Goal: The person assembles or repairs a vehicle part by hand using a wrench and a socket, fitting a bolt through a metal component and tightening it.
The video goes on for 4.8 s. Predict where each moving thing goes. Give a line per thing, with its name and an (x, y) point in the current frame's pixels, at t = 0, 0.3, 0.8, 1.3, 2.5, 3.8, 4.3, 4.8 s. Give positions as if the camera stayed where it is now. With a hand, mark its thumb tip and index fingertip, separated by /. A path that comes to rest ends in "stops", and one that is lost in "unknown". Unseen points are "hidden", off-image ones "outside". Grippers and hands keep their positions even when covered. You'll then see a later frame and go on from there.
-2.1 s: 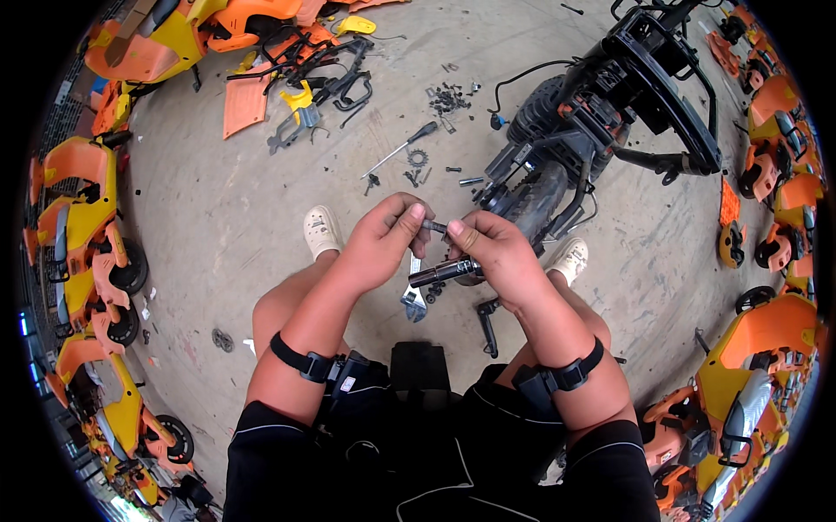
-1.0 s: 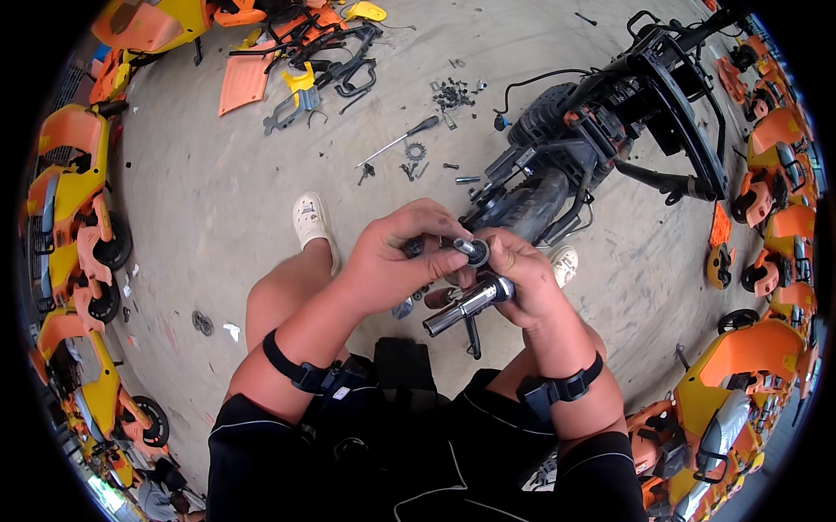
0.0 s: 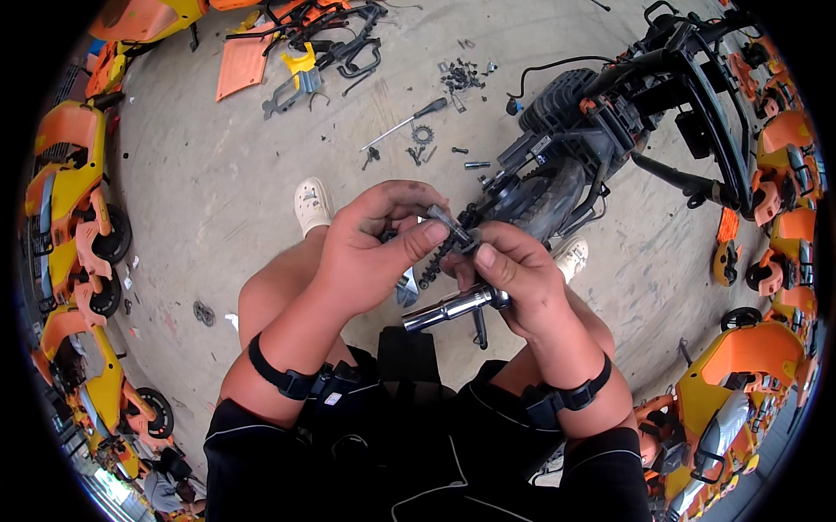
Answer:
chrome ratchet wrench with deep socket: (470, 299) (470, 299) (470, 300) (468, 304) (463, 296) (471, 279) stops
dark steel bolt with washer: (453, 227) (460, 229) (462, 239) (464, 249) (460, 251) (469, 211) (466, 218) (464, 220)
small steel nut: (389, 235) (393, 239) (399, 246) hidden (397, 255) (395, 219) (405, 215) (424, 202)
left hand: (439, 233)/(437, 199) (432, 221)/(444, 197) (451, 254)/(450, 215) (449, 250)/(459, 220) (448, 264)/(437, 230) (386, 202)/(414, 163) (407, 230)/(427, 164) (411, 186)/(443, 172)
right hand: (481, 248)/(458, 258) (480, 256)/(471, 258) (473, 274)/(481, 263) (469, 280)/(484, 263) (474, 281)/(485, 250) (496, 226)/(486, 244) (493, 228)/(485, 252) (492, 230)/(484, 252)

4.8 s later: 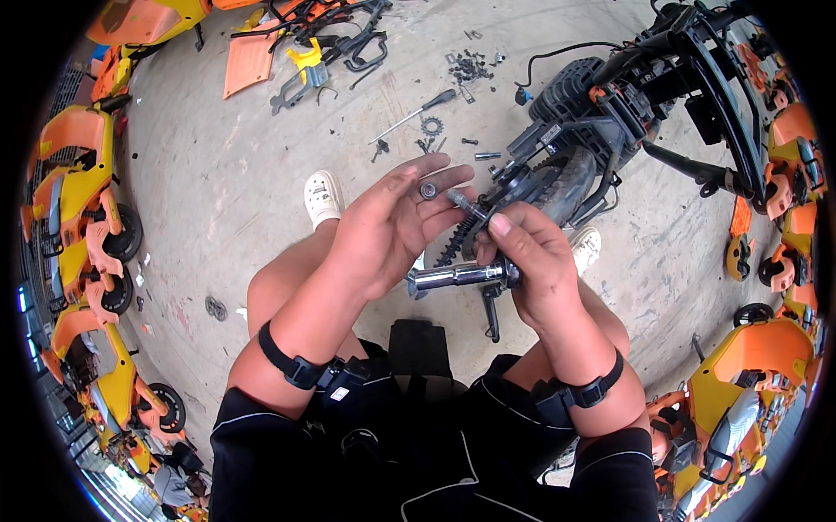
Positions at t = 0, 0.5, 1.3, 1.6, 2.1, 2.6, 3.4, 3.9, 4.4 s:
chrome ratchet wrench with deep socket: (481, 274) (483, 272) (483, 275) (485, 275) (484, 282) (475, 279) (473, 273) (465, 277) (463, 282)
dark steel bolt with washer: (470, 207) (470, 206) (468, 207) (470, 207) (468, 205) (459, 199) (458, 194) (454, 198) (453, 202)
small steel nut: (428, 191) (435, 182) (444, 190) (449, 191) (445, 189) (433, 181) (435, 177) (433, 182) (434, 185)
left hand: (414, 174)/(449, 160) (415, 168)/(450, 173) (434, 183)/(453, 175) (439, 188)/(456, 176) (437, 189)/(452, 176) (423, 179)/(439, 167) (428, 175)/(442, 165) (422, 180)/(437, 166) (424, 182)/(440, 172)
right hand: (498, 218)/(491, 241) (500, 215)/(491, 237) (498, 219)/(490, 241) (501, 218)/(490, 240) (509, 206)/(476, 242) (476, 222)/(473, 220) (493, 193)/(465, 222) (475, 211)/(458, 235) (473, 212)/(461, 234)

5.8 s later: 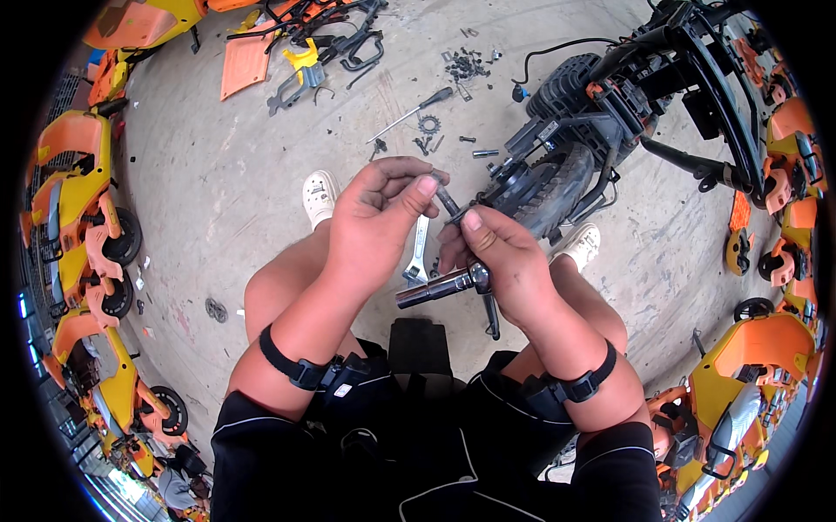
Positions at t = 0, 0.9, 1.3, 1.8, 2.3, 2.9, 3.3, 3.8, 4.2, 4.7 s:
right hand: (458, 220)/(451, 239) (453, 224)/(449, 235) (454, 222)/(446, 237) (457, 216)/(438, 234) (458, 208)/(437, 226) (451, 211)/(439, 229) stops

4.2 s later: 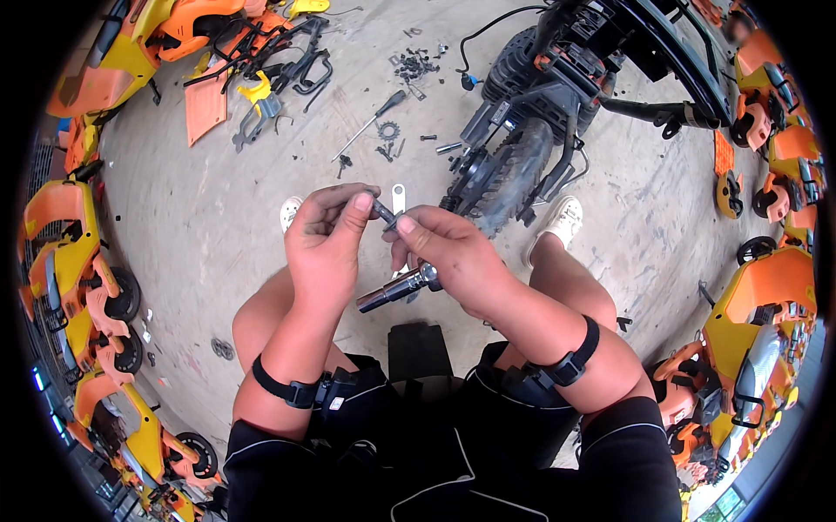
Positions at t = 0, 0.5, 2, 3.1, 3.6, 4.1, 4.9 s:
left hand: (365, 198)/(360, 195) (370, 200)/(365, 194) (367, 197)/(364, 187) (365, 200)/(359, 193) (361, 200)/(360, 196) (351, 213)/(356, 201) (366, 198)/(365, 186)
right hand: (400, 222)/(391, 240) (403, 219)/(392, 241) (394, 227)/(397, 235) (390, 231)/(394, 243) (393, 232)/(389, 249) (395, 238)/(385, 258) (395, 222)/(395, 240)

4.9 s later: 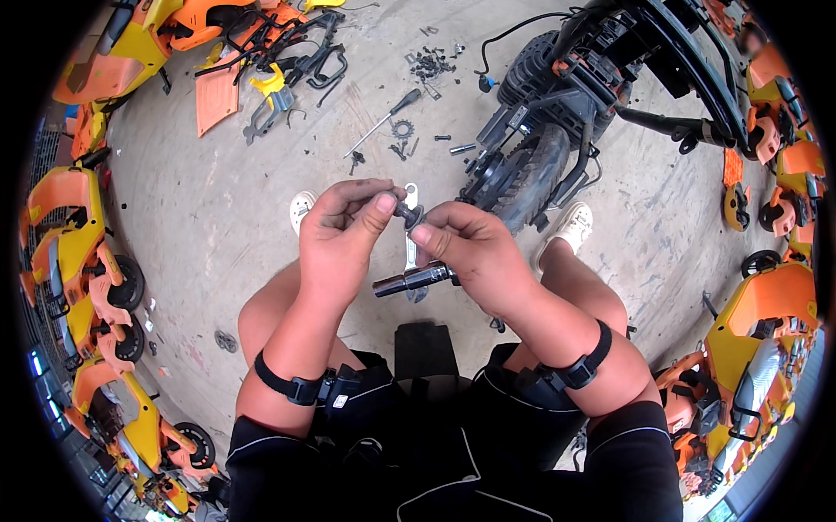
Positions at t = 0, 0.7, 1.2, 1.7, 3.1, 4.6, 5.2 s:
chrome ratchet wrench with deep socket: (427, 275) (428, 292) (434, 317) (438, 287) (429, 236) (466, 227) (467, 230)
dark steel bolt with washer: (408, 215) (405, 225) (407, 242) (416, 220) (366, 192) (400, 218) (396, 216)
small steel nut: (398, 206) (394, 212) (395, 229) (403, 216) (354, 193) (392, 217) (388, 208)
left hand: (389, 199)/(386, 186) (387, 215)/(385, 202) (388, 236)/(387, 218) (401, 213)/(401, 196) (340, 176)/(359, 184) (388, 197)/(399, 199) (414, 212)/(412, 201)
right hand: (418, 226)/(415, 243) (418, 241)/(416, 259) (426, 254)/(415, 276) (437, 218)/(422, 249) (434, 199)/(427, 208) (476, 198)/(469, 199) (477, 201)/(469, 203)

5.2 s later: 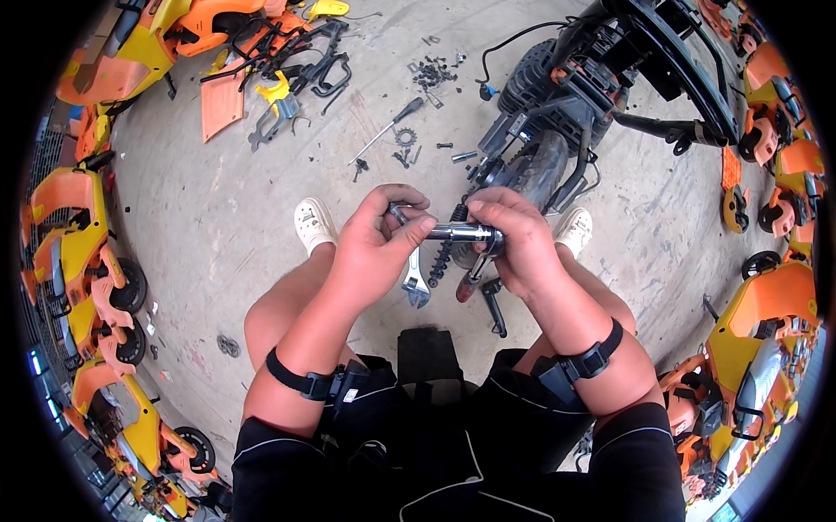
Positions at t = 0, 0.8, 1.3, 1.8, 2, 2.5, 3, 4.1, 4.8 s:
chrome ratchet wrench with deep socket: (470, 232) (456, 217) (452, 212) (446, 223) (440, 230) (430, 229) (432, 223) (434, 215) (469, 245)
dark steel bolt with washer: (402, 218) (385, 196) (384, 191) (379, 202) (370, 210) (356, 209) (354, 201) (354, 192) (466, 331)
small steel nut: (395, 210) (376, 194) (375, 192) (373, 202) (364, 208) (349, 206) (349, 200) (345, 189) (466, 339)
left hand: (419, 214)/(417, 204) (403, 195)/(396, 171) (406, 193)/(398, 175) (403, 194)/(403, 190) (394, 200)/(395, 198) (377, 199)/(378, 193) (374, 194)/(377, 185) (365, 190)/(387, 175) (488, 316)/(504, 288)
right hand: (479, 204)/(471, 206) (466, 195)/(459, 198) (463, 192)/(456, 193) (450, 212)/(452, 208) (433, 232)/(442, 218) (416, 245)/(423, 220) (422, 235)/(424, 210) (453, 183)/(433, 183) (464, 171)/(440, 200)

